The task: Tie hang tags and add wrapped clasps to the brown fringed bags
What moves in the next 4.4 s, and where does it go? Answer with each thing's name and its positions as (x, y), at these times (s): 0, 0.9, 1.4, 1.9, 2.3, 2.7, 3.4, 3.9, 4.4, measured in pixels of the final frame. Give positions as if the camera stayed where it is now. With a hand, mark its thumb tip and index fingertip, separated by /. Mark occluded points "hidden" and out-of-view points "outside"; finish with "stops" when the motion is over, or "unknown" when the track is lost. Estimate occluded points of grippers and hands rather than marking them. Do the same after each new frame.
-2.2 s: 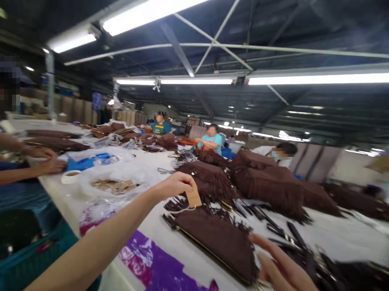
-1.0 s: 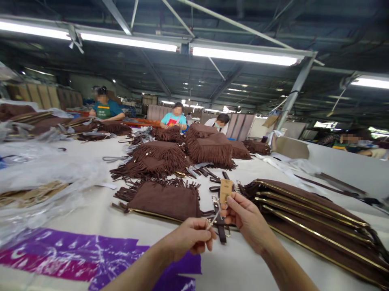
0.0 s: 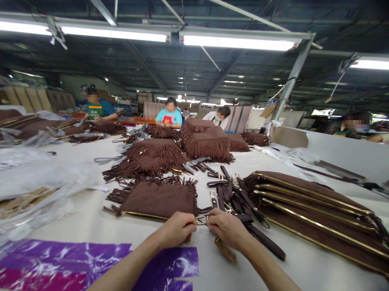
brown paper hang tag: (226, 251) (201, 262) (219, 268) (217, 267) (215, 264) (206, 242) (203, 237) (203, 234) (189, 204)
dark wrist strap with gold clasp: (243, 219) (187, 251) (170, 254) (170, 255) (175, 253) (174, 244) stops
left hand: (194, 229)/(194, 235) (189, 218)/(188, 214) (188, 215)/(186, 214) (186, 218)/(186, 216) (188, 217)/(189, 220) (181, 203)/(182, 211) (190, 212)/(191, 218) (188, 212)/(188, 215) (181, 203)/(180, 205)
right hand: (211, 224)/(211, 232) (188, 227)/(190, 239) (197, 219)/(197, 229) (194, 218)/(195, 229) (192, 219)/(193, 232) (194, 212)/(191, 215) (191, 208)/(191, 215) (193, 206)/(195, 214) (201, 209)/(199, 199)

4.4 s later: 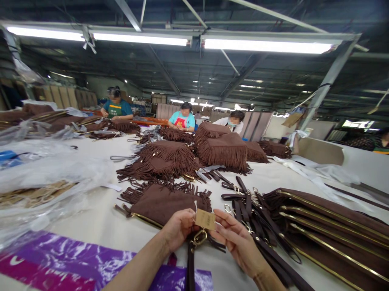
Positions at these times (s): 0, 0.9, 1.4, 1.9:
brown paper hang tag: (205, 219) (213, 274) hidden hidden
left hand: (197, 217)/(195, 218) (213, 263)/(218, 255) (132, 230)/(139, 216) (74, 229)/(80, 209)
right hand: (221, 228)/(216, 214) (227, 220)/(221, 214) unknown

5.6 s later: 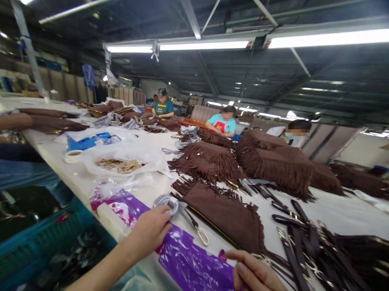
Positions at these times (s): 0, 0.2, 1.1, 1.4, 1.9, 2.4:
brown fringed zipper bag: (224, 215) (224, 215) (228, 214) (229, 210) (222, 201) (216, 201)
left hand: (171, 223)/(173, 224) (188, 219)/(191, 214) (216, 202)/(214, 207) (219, 197)/(217, 203) (235, 221)/(238, 224) (236, 212)/(244, 210)

